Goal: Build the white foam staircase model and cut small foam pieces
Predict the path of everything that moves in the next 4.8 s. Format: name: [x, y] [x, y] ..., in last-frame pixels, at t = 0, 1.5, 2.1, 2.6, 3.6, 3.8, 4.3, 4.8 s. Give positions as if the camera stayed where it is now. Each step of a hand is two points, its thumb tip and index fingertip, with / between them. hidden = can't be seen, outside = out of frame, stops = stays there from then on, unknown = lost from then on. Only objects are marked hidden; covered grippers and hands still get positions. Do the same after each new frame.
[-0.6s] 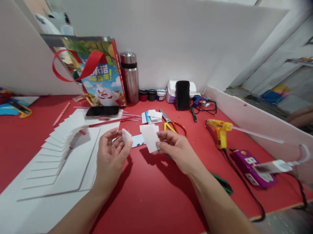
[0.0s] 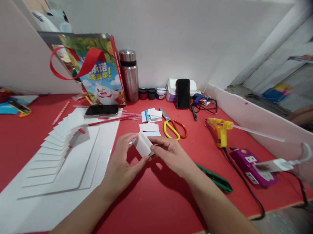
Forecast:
small white foam pieces (stack): [143, 145] [141, 150] [140, 144] [140, 155] [140, 156] [141, 156] [141, 155] [141, 145]
left hand: [146, 155]/[140, 136] [132, 143]/[134, 136] [138, 143]/[137, 134] [139, 147]/[137, 157] [140, 151]/[141, 156] [140, 151]/[140, 157] [139, 151]/[141, 154] [139, 149]/[145, 143]
right hand: [150, 148]/[139, 140] [147, 148]/[136, 138] [144, 146]/[143, 129] [140, 168]/[135, 138] [141, 165]/[136, 142] [140, 164]/[136, 141] [141, 160]/[136, 140] [147, 148]/[146, 146]

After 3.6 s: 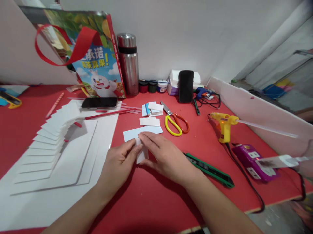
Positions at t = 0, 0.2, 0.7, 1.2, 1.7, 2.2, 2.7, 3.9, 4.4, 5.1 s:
small white foam pieces (stack): [141, 151] [142, 151] [142, 150] [143, 140] [148, 150] [148, 156] [149, 150] [150, 166] [151, 172] [153, 171]
left hand: [141, 146]/[142, 152] [141, 146]/[141, 152] [141, 146]/[142, 149] [140, 144]/[146, 138] [142, 145]/[147, 143] [144, 147]/[144, 145] [142, 143]/[143, 143] [150, 153]/[145, 143] [152, 157]/[146, 154] [147, 164]/[147, 162]
right hand: [142, 161]/[136, 136] [141, 160]/[137, 136] [142, 156]/[137, 135] [149, 143]/[148, 141] [151, 144]/[153, 145] [152, 148]/[151, 151] [151, 144]/[152, 146] [157, 186]/[154, 149] [154, 187]/[148, 159] [156, 187]/[151, 160]

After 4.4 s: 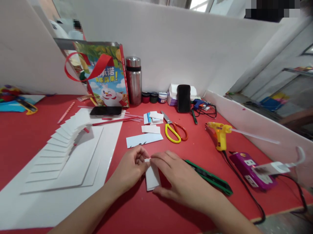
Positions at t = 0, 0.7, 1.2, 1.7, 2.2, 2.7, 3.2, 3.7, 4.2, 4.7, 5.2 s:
small white foam pieces (stack): [152, 175] [153, 175] [154, 174] [153, 173] [158, 175] [161, 174] [164, 174] [164, 174] [164, 175] [168, 176] [169, 177]
left hand: [152, 162]/[147, 159] [148, 168]/[148, 166] [150, 171]/[148, 164] [149, 170]/[147, 164] [150, 172]/[146, 170] [154, 174]/[147, 177] [153, 174]/[151, 178] [152, 175]/[150, 182] [150, 176]/[148, 184] [160, 179]/[157, 183] [161, 178]/[162, 181]
right hand: [154, 191]/[149, 163] [156, 191]/[152, 165] [158, 192]/[153, 163] [158, 189]/[151, 164] [170, 184]/[158, 162] [169, 182]/[165, 176] [174, 180]/[169, 176] [173, 181]/[169, 177] [175, 182]/[168, 175] [179, 187]/[169, 178] [179, 186]/[171, 179]

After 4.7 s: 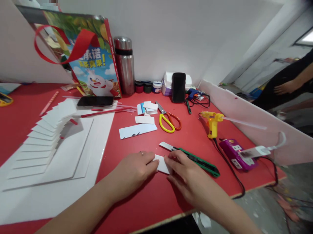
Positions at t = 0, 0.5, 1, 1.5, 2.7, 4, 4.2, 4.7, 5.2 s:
small white foam pieces (stack): [162, 164] [163, 164] [162, 164] [162, 163] [153, 158] [158, 156] stops
green utility knife: [194, 159] [194, 159] [194, 159] [194, 159] [194, 159] [174, 154] [174, 154] [164, 150] [156, 147]
left hand: [154, 166]/[151, 171] [155, 166]/[156, 168] [156, 167]/[159, 168] [153, 171]/[157, 171] [148, 168]/[153, 159] [159, 166]/[156, 158] [159, 166]/[155, 159] [161, 166]/[157, 157] [160, 165]/[157, 155]
right hand: [172, 173]/[163, 165] [172, 172]/[165, 166] [173, 172]/[164, 168] [173, 172]/[164, 166] [162, 169]/[155, 166] [176, 162]/[173, 155] [177, 161]/[176, 157] [175, 159]/[164, 144] [175, 162]/[159, 151]

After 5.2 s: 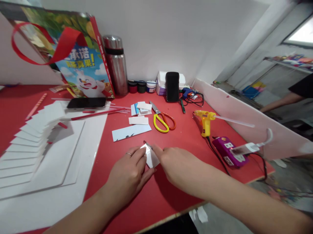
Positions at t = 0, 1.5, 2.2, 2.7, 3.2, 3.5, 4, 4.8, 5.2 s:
small white foam pieces (stack): [151, 157] [151, 155] [150, 150] [145, 149] [144, 154] [147, 155] [144, 156] stops
green utility knife: [150, 148] [179, 153] [189, 160] [189, 160] [189, 160] [189, 160] [189, 160] [189, 160] [173, 148]
left hand: [154, 166]/[150, 157] [152, 166]/[148, 159] [144, 161]/[146, 146] [144, 160]/[146, 143] [144, 165]/[146, 150] [145, 166]/[149, 152] [144, 168]/[148, 153] [144, 167]/[147, 152] [147, 169]/[146, 155]
right hand: [168, 163]/[153, 151] [183, 159]/[175, 152] [154, 137]/[155, 152] [148, 140]/[154, 151] [147, 143]/[154, 154] [149, 139]/[154, 150] [148, 141]/[155, 151] [149, 138]/[152, 149] [175, 150]/[173, 146]

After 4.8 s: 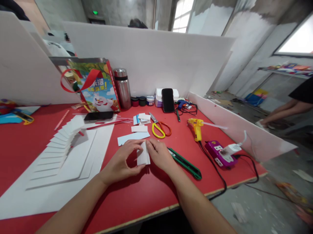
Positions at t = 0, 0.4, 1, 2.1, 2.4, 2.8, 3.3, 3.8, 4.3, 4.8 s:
small white foam pieces (stack): [143, 154] [143, 156] [145, 158] [145, 158] [145, 159] [145, 159] [138, 151] [143, 154] [142, 150] [143, 139]
green utility knife: [184, 162] [169, 152] [170, 156] [150, 157] [151, 158] [158, 166] [164, 154] [195, 151] [157, 154] hidden
thin white foam strip: hidden hidden hidden hidden hidden hidden [150, 155] [180, 152] stops
left hand: [142, 164]/[144, 152] [144, 167]/[144, 154] [145, 166]/[144, 156] [146, 165]/[143, 158] [147, 165]/[143, 158] [147, 164]/[142, 158] [142, 157]/[135, 151] [145, 162]/[140, 153] [143, 159]/[138, 146] [128, 139]/[133, 138]
right hand: [146, 142]/[149, 151] [167, 151]/[167, 148] [169, 161]/[169, 159] [163, 172]/[153, 150] [164, 173]/[155, 154] [175, 185]/[159, 161] [161, 162]/[164, 159] [187, 155]/[190, 155] [157, 152]/[156, 148] [141, 139]/[140, 141]

